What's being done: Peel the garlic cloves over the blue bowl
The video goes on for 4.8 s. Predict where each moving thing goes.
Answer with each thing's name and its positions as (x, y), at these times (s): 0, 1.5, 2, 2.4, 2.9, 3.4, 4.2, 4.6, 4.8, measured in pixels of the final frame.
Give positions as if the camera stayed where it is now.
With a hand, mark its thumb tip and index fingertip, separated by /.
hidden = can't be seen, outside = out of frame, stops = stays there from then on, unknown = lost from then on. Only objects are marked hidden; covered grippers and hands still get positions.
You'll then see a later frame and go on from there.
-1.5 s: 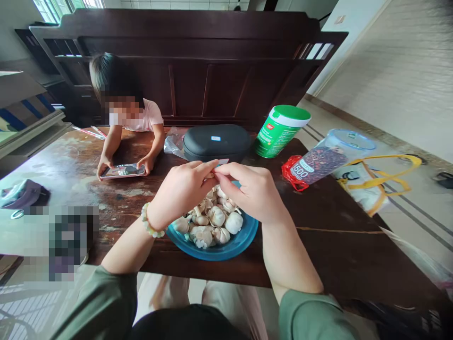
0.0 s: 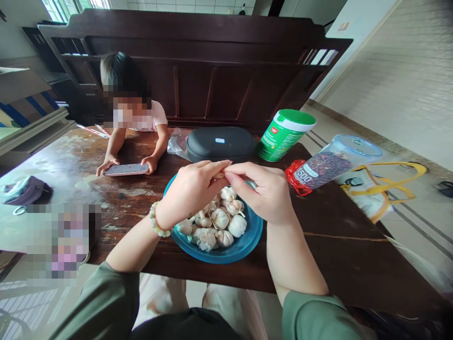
small garlic clove: hidden (225, 175) (221, 176) (225, 178) (215, 180) (218, 180) (217, 184) stops
left hand: (227, 176)/(231, 162) (229, 179)/(236, 162) (217, 175)/(229, 160) (231, 182)/(239, 166) (223, 186)/(213, 178) (219, 183)/(214, 181) (213, 187)/(210, 187) stops
right hand: (230, 175)/(224, 177) (236, 176)/(232, 178) (233, 178)/(227, 180) (242, 174)/(239, 180) (233, 184)/(226, 186) (231, 181)/(224, 185) (228, 183)/(222, 189) stops

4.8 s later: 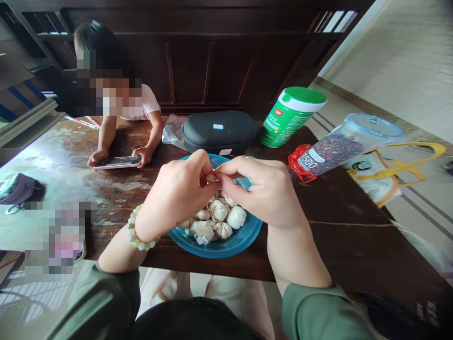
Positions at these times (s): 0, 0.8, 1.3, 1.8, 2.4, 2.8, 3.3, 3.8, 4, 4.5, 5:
small garlic clove: (211, 178) (211, 186) (198, 187) (201, 192) (204, 191) (205, 193) (205, 194) (206, 195) (206, 195) (207, 189) (203, 190)
left hand: (211, 179)/(205, 181) (212, 191)/(210, 186) (206, 198)/(197, 190) (203, 199)/(204, 192) (208, 196)/(211, 194) (209, 198)/(215, 191) (209, 198)/(215, 191) (209, 199)/(215, 192) (209, 199)/(216, 190) (209, 196)/(213, 185) (208, 196)/(207, 188)
right hand: (223, 175)/(217, 181) (220, 188)/(222, 195) (207, 187)/(205, 186) (209, 190)/(203, 193) (209, 191)/(206, 191) (210, 193)/(209, 196) (210, 196)/(208, 196) (212, 194)/(209, 197) (213, 194)/(210, 199) (215, 193)/(213, 195) (211, 194)/(208, 194)

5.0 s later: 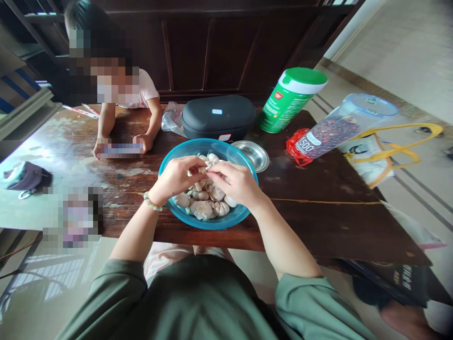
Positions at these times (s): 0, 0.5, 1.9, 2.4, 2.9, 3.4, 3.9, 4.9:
small garlic clove: (203, 170) (205, 173) (205, 175) (206, 175) (205, 175) (206, 175) (204, 175) (199, 162)
left hand: (208, 176)/(206, 169) (205, 176)/(207, 172) (205, 179)/(206, 175) (207, 179)/(209, 174) (207, 179)/(208, 174) (207, 179)/(210, 174) (207, 180)/(204, 174) (201, 166)/(202, 159)
right hand: (211, 174)/(208, 174) (210, 174)/(209, 177) (209, 176)/(212, 183) (212, 174)/(215, 184) (211, 176)/(211, 179) (214, 174)/(211, 178) (212, 175)/(211, 178) (214, 173)/(215, 178)

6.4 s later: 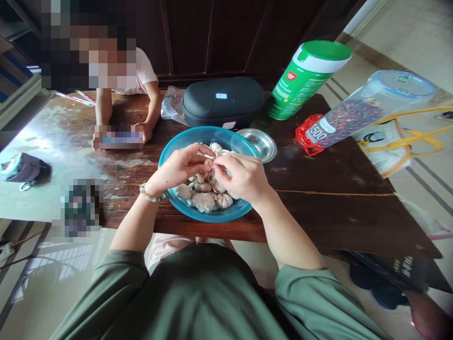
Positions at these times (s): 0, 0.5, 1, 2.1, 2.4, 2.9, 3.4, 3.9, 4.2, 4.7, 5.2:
small garlic clove: (209, 162) (209, 161) (207, 158) (205, 156) (198, 145) (197, 146) (210, 170) (210, 168) (209, 167) (211, 165) (212, 157)
left hand: (211, 169)/(213, 158) (212, 166)/(215, 160) (210, 163)/(210, 155) (209, 160)/(207, 152) (203, 150)/(200, 143) (205, 150)/(199, 145) (211, 175)/(208, 165) (119, 175)/(116, 160) (74, 222)/(56, 201) (181, 161)/(185, 147) (217, 161)/(216, 162)
right hand: (219, 163)/(216, 169) (218, 165)/(217, 173) (216, 164)/(213, 162) (220, 162)/(216, 167) (221, 162)/(216, 166) (220, 162)/(214, 159) (210, 171)/(205, 163) (211, 172)/(206, 165) (211, 170)/(205, 163) (212, 168)/(206, 160) (213, 168)/(206, 151)

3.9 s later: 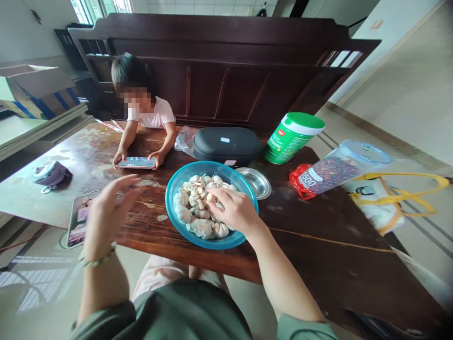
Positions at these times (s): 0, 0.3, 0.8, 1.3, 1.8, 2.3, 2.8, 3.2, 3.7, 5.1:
small garlic clove: (211, 197) (210, 196) (212, 194) (213, 188) (212, 188) (213, 189) (214, 188) (214, 187) (215, 190) (214, 186)
left hand: (138, 190)/(137, 178) (81, 228)/(73, 205) (188, 187)/(193, 177) (217, 192)/(216, 192) (211, 187)/(210, 185) (213, 190)/(209, 188) (214, 187)/(208, 185) (216, 189)/(207, 186) (217, 196)/(217, 195) (216, 188)/(216, 188)
right hand: (211, 201)/(207, 194) (211, 199)/(207, 192) (212, 197)/(208, 189) (213, 197)/(209, 183) (218, 192)/(215, 191) stops

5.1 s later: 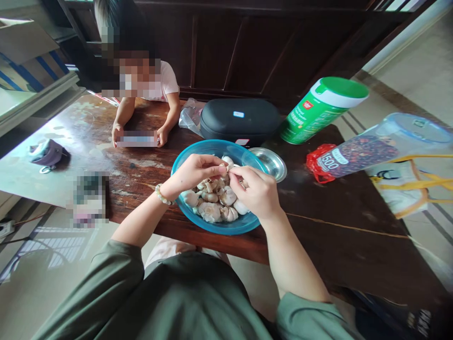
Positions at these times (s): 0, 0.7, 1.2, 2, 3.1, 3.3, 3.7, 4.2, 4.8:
small garlic clove: (228, 168) (226, 173) (226, 171) (223, 171) (226, 170) (226, 167) (220, 163) (213, 171) (215, 170)
left hand: (231, 171)/(229, 170) (230, 174)/(229, 175) (225, 172)/(233, 168) (225, 170)/(233, 167) (228, 174)/(228, 169) (230, 170)/(228, 166) (224, 163)/(225, 158) (215, 171)/(219, 168) (227, 171)/(223, 172)

